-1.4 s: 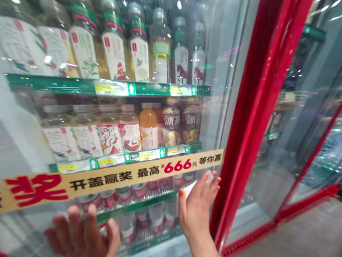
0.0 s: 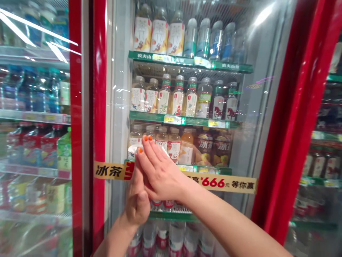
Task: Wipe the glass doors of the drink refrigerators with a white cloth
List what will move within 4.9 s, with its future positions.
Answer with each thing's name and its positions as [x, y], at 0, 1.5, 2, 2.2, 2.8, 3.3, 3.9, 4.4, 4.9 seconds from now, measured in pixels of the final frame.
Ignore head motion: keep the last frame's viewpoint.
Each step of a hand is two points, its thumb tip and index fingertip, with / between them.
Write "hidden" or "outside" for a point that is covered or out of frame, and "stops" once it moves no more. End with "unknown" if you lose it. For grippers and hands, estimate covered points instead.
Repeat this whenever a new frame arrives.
white cloth: [148, 151] [144, 168] [131, 132] [190, 165] [196, 157] [203, 135] [137, 145] [154, 182] [169, 230]
left hand: [144, 193]/[137, 161] [158, 172]/[161, 149] [155, 148]/[150, 125] [193, 184]/[202, 159] [212, 178]/[227, 162] [210, 156]/[225, 136] [159, 172]/[150, 144] [174, 196]/[177, 171] [158, 199]/[156, 182]
right hand: [139, 182]/[135, 148] [211, 184]/[218, 165] [209, 182]/[222, 165] [211, 181]/[222, 166] [229, 188]/[255, 174] [232, 191]/[256, 176] [216, 183]/[227, 165] [214, 183]/[226, 166] [204, 215]/[215, 185]

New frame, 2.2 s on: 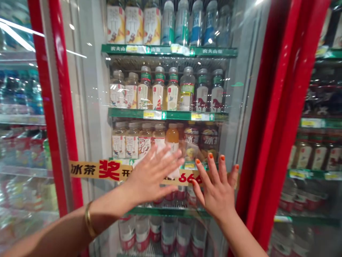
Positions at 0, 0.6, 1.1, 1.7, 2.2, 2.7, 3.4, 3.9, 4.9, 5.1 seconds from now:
white cloth: [164, 162] [169, 153] [172, 129] [104, 144] [127, 181] [133, 230] [144, 253] outside [93, 186] [108, 148]
left hand: [167, 182]/[174, 155] [187, 174]/[200, 157] [184, 151]/[194, 129] [132, 170]/[119, 142] [150, 194]/[150, 169] [121, 198]/[130, 180] [132, 247]/[133, 250] [127, 238]/outside unknown
right hand: [190, 178]/[196, 161] [205, 184]/[226, 169] [207, 187]/[226, 171] [194, 179]/[203, 161] [193, 179]/[202, 162] [173, 214]/[186, 182] outside/[173, 210] [154, 253]/outside [106, 177]/[111, 158] [127, 153]/[117, 129]

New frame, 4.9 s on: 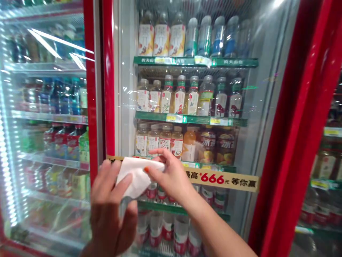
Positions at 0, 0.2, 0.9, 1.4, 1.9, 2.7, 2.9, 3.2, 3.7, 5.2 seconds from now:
white cloth: [137, 176] [143, 146] [160, 168] [163, 132] [209, 131] [123, 145] [153, 173] [150, 167] [161, 187] [140, 168]
right hand: [146, 169]/[148, 154] [163, 151]/[157, 130] [212, 177]/[222, 159] [212, 177]/[224, 160] [225, 177]/[250, 164] [216, 178]/[230, 160] [219, 180]/[231, 162] [213, 184]/[226, 164] stops

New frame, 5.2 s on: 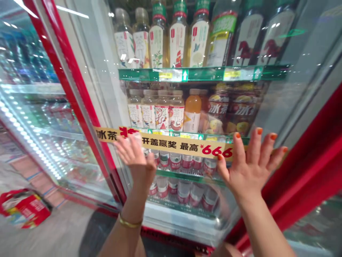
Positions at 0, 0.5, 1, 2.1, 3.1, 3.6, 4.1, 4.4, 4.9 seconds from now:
white cloth: [131, 141] [166, 152] [138, 149] [198, 150] [238, 141] [247, 158] [257, 121] [221, 137] [226, 84]
left hand: [154, 162]/[134, 147] [174, 166]/[159, 142] [158, 159]/[141, 137] [208, 177]/[219, 147] [169, 126]/[161, 96] [165, 148]/[165, 130] [165, 149]/[163, 132] [155, 150]/[148, 133] [154, 151]/[140, 132]
right hand: [218, 155]/[237, 135] [218, 156]/[237, 136] [217, 157]/[237, 136] [250, 179]/[290, 159] [194, 152]/[224, 131] [208, 163]/[225, 141] [208, 139]/[250, 112] [204, 142]/[217, 116] [200, 109]/[209, 72]

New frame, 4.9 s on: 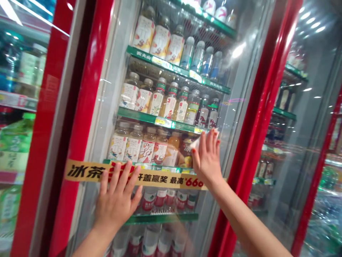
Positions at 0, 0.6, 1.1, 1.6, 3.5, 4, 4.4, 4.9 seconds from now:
white cloth: [203, 141] [170, 110] [184, 142] [179, 150] [197, 208] [212, 202] [214, 192] [211, 173]
right hand: [186, 151]/[196, 135] [160, 129]/[165, 104] [185, 154]/[191, 136] [178, 157]/[179, 138] [180, 215]/[194, 201] [194, 206]/[212, 197] [195, 195]/[210, 183] [193, 182]/[208, 168]

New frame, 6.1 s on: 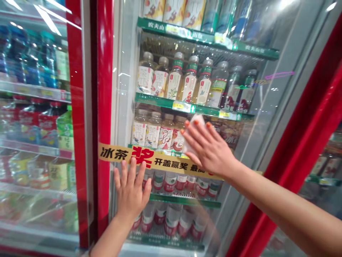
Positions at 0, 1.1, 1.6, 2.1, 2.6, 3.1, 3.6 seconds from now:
white cloth: [194, 132] [209, 146] [222, 173] [246, 183] [248, 174] [247, 165] [244, 134]
left hand: [149, 176]/[145, 162] [176, 172]/[178, 155] unknown
right hand: [180, 152]/[174, 131] [205, 159]/[217, 141] [212, 180]/[225, 163] [225, 181]/[246, 170] [228, 176]/[251, 166] [224, 168]/[247, 157] [219, 147]/[240, 128]

